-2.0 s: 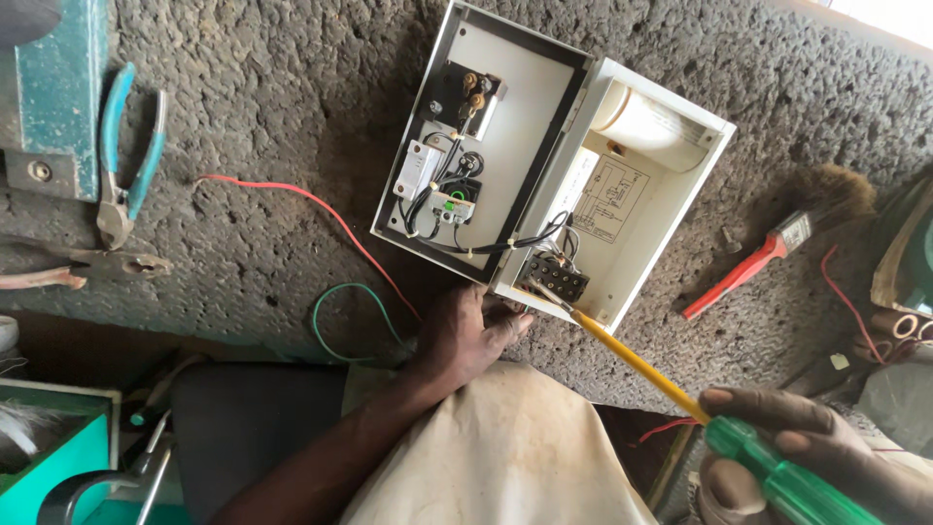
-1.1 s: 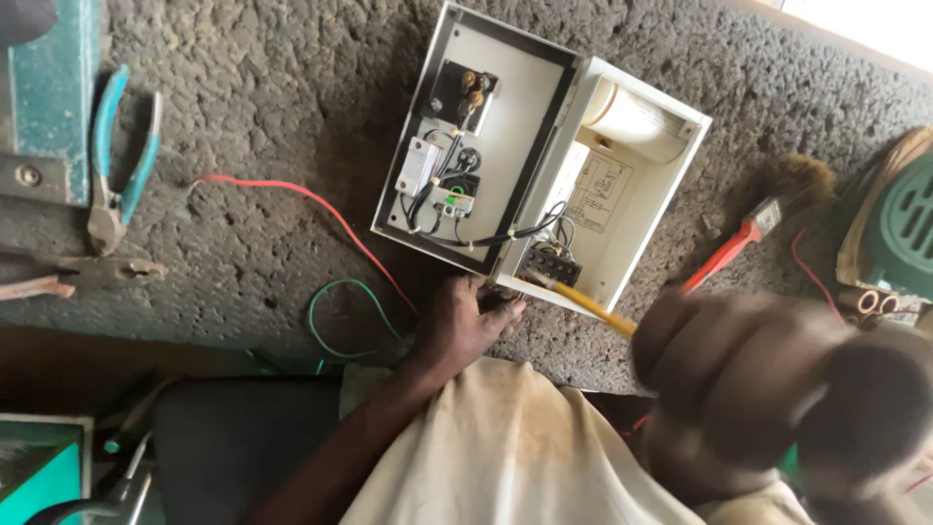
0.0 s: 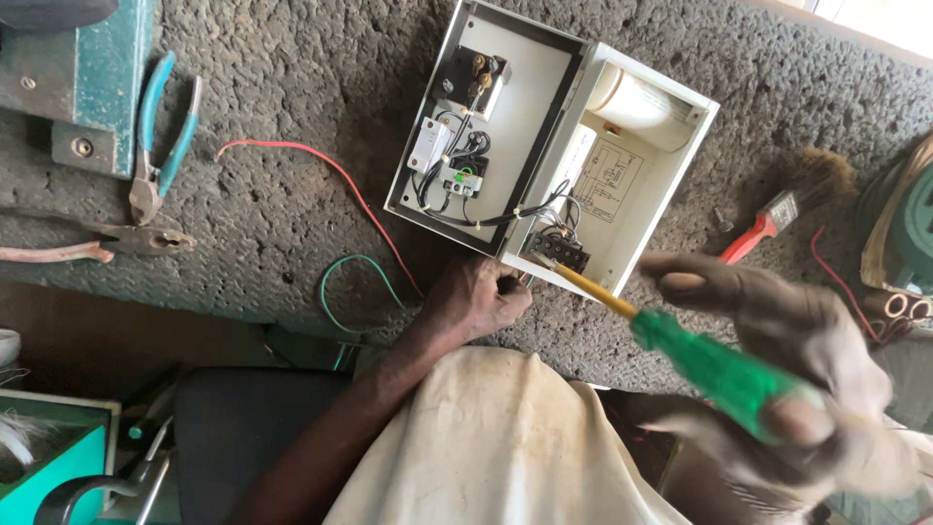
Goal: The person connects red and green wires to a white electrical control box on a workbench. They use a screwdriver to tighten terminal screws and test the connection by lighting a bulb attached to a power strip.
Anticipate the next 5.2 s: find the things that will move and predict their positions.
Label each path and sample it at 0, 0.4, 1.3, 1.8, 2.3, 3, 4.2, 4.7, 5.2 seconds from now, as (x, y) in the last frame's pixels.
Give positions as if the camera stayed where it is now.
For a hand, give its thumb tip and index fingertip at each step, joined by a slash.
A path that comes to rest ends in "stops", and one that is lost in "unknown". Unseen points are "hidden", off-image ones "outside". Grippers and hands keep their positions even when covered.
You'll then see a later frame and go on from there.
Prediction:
screwdriver with green handle and yellow shaft: (649, 324) (652, 320) (668, 329) (719, 328) (719, 317) (663, 329) (592, 344) (719, 382) (706, 496)
red and green wires: (382, 245) (374, 240) (376, 246) (377, 249) (373, 253) (379, 263) (372, 269) (376, 259) (372, 260)
left hand: (522, 291)/(512, 287) (523, 287)/(516, 289) (519, 276)/(500, 282) (519, 298)/(503, 305) (498, 297)/(491, 294) (514, 303)/(509, 308) (509, 295)/(499, 291) stops
right hand: (715, 407)/(692, 351) (720, 388)/(761, 299) (794, 404)/(782, 311) (905, 368)/(783, 329) (914, 381)/(803, 323) (764, 486)/(747, 429) outside/(692, 491) (817, 489)/(687, 407) outside/(677, 519)

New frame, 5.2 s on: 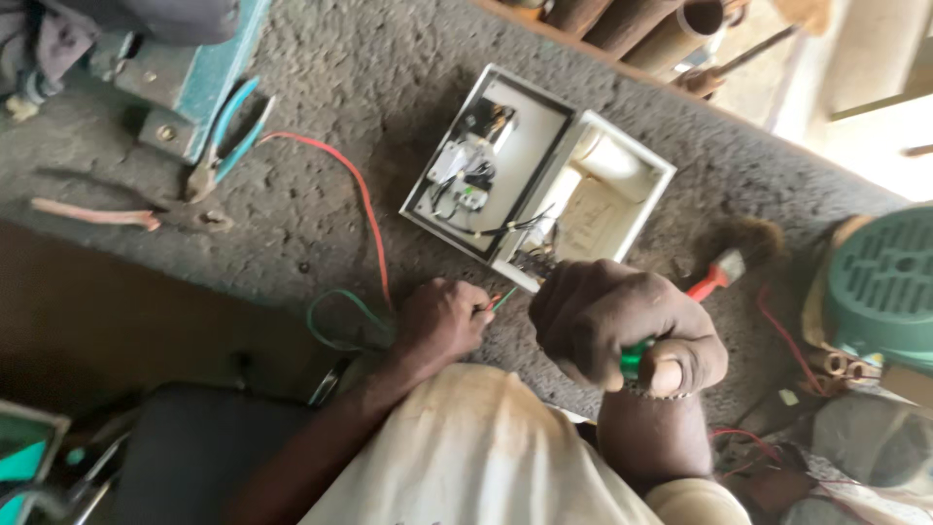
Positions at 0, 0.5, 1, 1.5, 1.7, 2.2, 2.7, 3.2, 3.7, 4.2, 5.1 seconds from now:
white electrical control box with hinged lid: (538, 187) (538, 187) (538, 187) (538, 187) (538, 187) (538, 187) (538, 187) (538, 187) (538, 187) (538, 187) (490, 170)
screwdriver with green handle and yellow shaft: (630, 354) (620, 306) (586, 307) (607, 299) (601, 295) (624, 292) (818, 476) (643, 327) (656, 250) (637, 270) (637, 270)
red and green wires: (378, 268) (379, 270) (375, 267) (371, 269) (367, 268) (255, 64) (237, 68) (227, 157) (183, 122) (406, 271) (777, 381)
left hand: (491, 317)/(482, 310) (490, 318)/(478, 310) (488, 320)/(478, 316) (485, 324)/(474, 321) (480, 333)/(471, 330) (298, 131)/(286, 146) (348, 145)/(280, 84) (367, 239)/(286, 174) (321, 185)/(298, 193) (536, 297)/(540, 200) (407, 157)/(399, 137)
right hand: (694, 398)/(612, 396) (636, 389)/(638, 320) (614, 361)/(643, 334) (639, 343)/(684, 316) (656, 317)/(678, 289) (651, 317)/(716, 294) (850, 403)/(888, 381) (697, 265)/(761, 228) (627, 267)/(710, 220) (575, 508)/(567, 438) (718, 377)/(757, 359)

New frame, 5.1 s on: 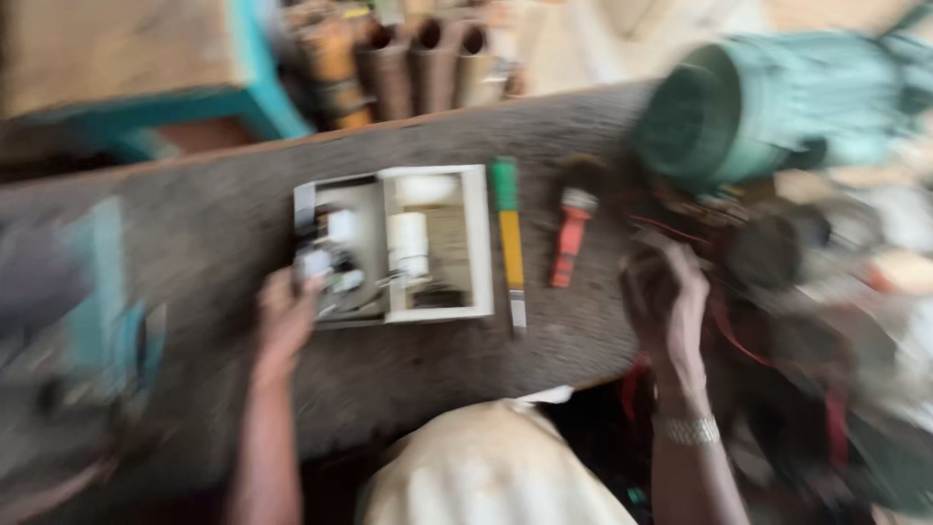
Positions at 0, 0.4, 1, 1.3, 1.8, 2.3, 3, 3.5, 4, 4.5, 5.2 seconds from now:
white electrical control box with hinged lid: (391, 245) (416, 248) (409, 244) (407, 257) (412, 251) (412, 264) (412, 265) (413, 269) (415, 271) (418, 272) (422, 276)
screwdriver with green handle and yellow shaft: (510, 244) (510, 244) (568, 255) (574, 267) stops
red and green wires: (678, 241) (649, 224) stops
left hand: (314, 276)/(304, 267) (324, 271)/(323, 286) (326, 295)/(319, 285) (301, 289)/(336, 288) (320, 269)/(336, 273) (321, 302)/(348, 299) (326, 299)/(347, 304) (331, 304)/(359, 309) (327, 304)/(355, 306) (327, 318)/(363, 315) (332, 321)/(363, 311)
right hand: (614, 267)/(630, 236) (511, 290)/(505, 266) (564, 283)/(573, 260) (480, 274)/(483, 241) (391, 295)/(395, 270) (408, 309)/(401, 314) (392, 320)/(397, 331) (412, 317)/(411, 320) (412, 317)/(410, 321) (408, 287)/(399, 267) (408, 294)/(399, 274)

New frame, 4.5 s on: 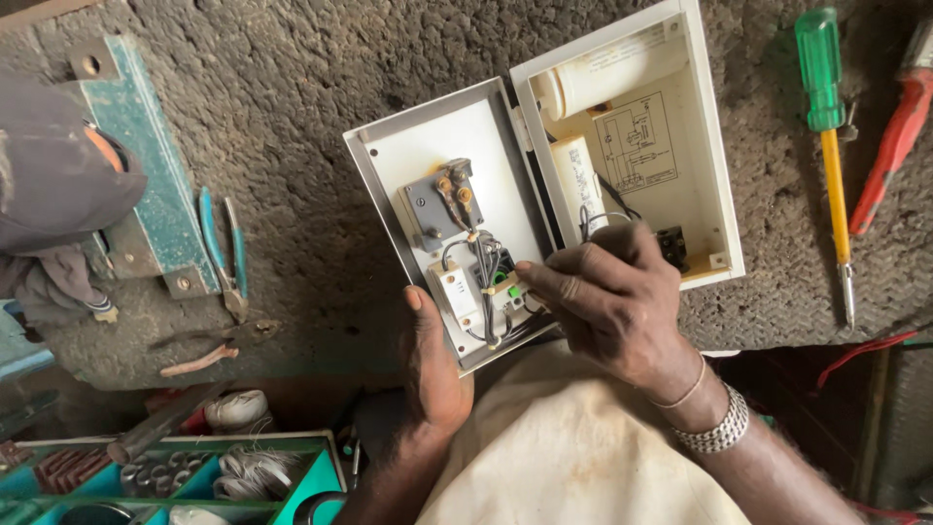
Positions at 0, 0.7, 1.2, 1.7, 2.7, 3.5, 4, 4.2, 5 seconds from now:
white electrical control box with hinged lid: (542, 187) (544, 190) (544, 191) (537, 203) (536, 216) (537, 204) (543, 207) (542, 222) (707, 243)
left hand: (408, 297)/(459, 265) (416, 290)/(458, 258) (410, 278)/(470, 244) (409, 280)/(461, 243) (416, 264)/(458, 232) (407, 245)/(456, 212) (397, 222)/(420, 199) (401, 234)/(427, 217) unknown
right hand: (535, 286)/(522, 261) (533, 293)/(521, 267) (532, 292)/(520, 269) (525, 295)/(516, 279) (706, 205)/(723, 168) (712, 208)/(719, 185) (724, 219)/(736, 191) (722, 256)/(785, 212) outside

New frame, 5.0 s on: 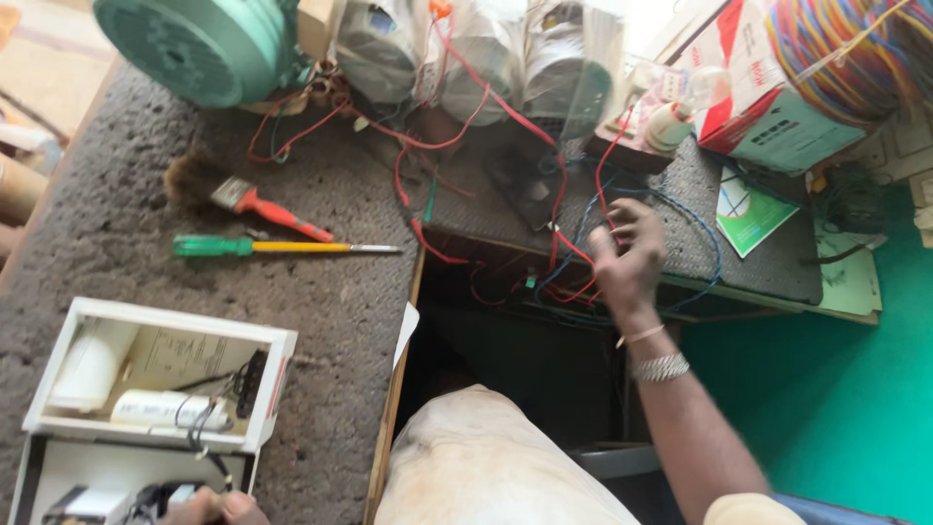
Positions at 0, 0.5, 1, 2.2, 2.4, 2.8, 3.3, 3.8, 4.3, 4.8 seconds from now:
red test lead with orange plug: (408, 168) (408, 168) (443, 166) (448, 164) (415, 155) (337, 328) (326, 331) (350, 341) (340, 414) (383, 348)
patterned power strip with bulb: (649, 117) (649, 117) (649, 117) (649, 117) (649, 117) (649, 117) (733, 86) (481, 91) (401, 139) (390, 141)
right hand: (598, 232)/(616, 208) (574, 105)/(576, 95) (485, 188)/(483, 178) (445, 190)/(446, 183) (461, 228)/(457, 215) (684, 121)/(750, 107) (694, 95)/(732, 89) (515, 115)/(534, 70) (436, 145)/(443, 104) (430, 165)/(437, 101)

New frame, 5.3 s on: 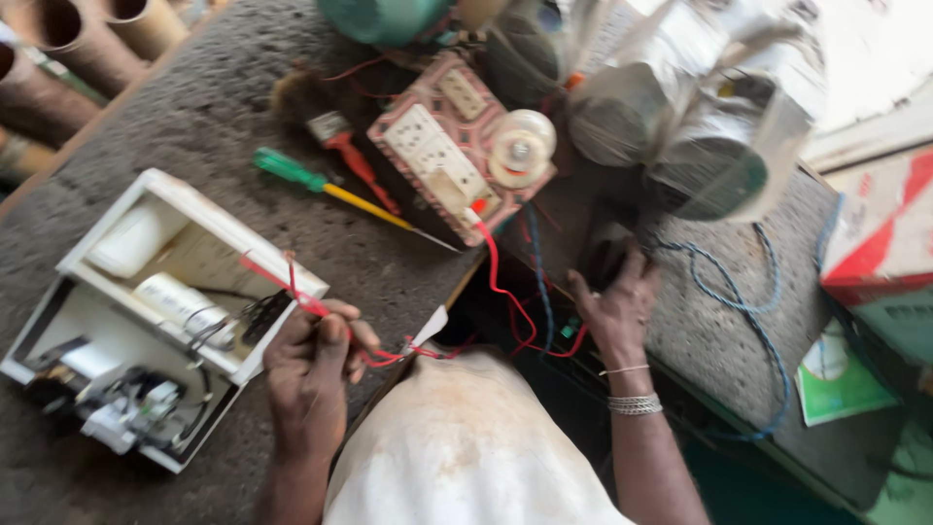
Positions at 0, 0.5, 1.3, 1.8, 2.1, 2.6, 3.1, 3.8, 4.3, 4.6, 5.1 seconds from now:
screwdriver with green handle and yellow shaft: (354, 200) (354, 200) (354, 200) (354, 200) (354, 200) (354, 200) (354, 200) (354, 200) (354, 200) (354, 200) (328, 189)
red test lead with orange plug: (357, 343) (332, 360) (288, 389) (313, 368) (342, 351) (502, 280) (542, 291) (630, 299) (408, 359) (389, 342) (306, 337)
black phone: (609, 245) (633, 200) stops
left hand: (339, 318)/(352, 313) (319, 345)/(332, 328) (253, 377)/(272, 360) (281, 350)/(299, 340) (316, 328)/(335, 320) (443, 264)/(456, 267) (476, 220)/(484, 227) (495, 211)/(502, 218) (380, 298)/(398, 312) (377, 324)/(392, 337) (293, 333)/(319, 338)
right hand: (571, 278)/(635, 238) (528, 245)/(571, 210) (573, 215)/(580, 205) (543, 251)/(551, 243) (530, 272)/(541, 262) (583, 252)/(578, 261) (632, 359)/(630, 351) (784, 352)/(747, 334) (483, 398)/(458, 383) (402, 233)/(386, 211) (354, 196)/(345, 186)

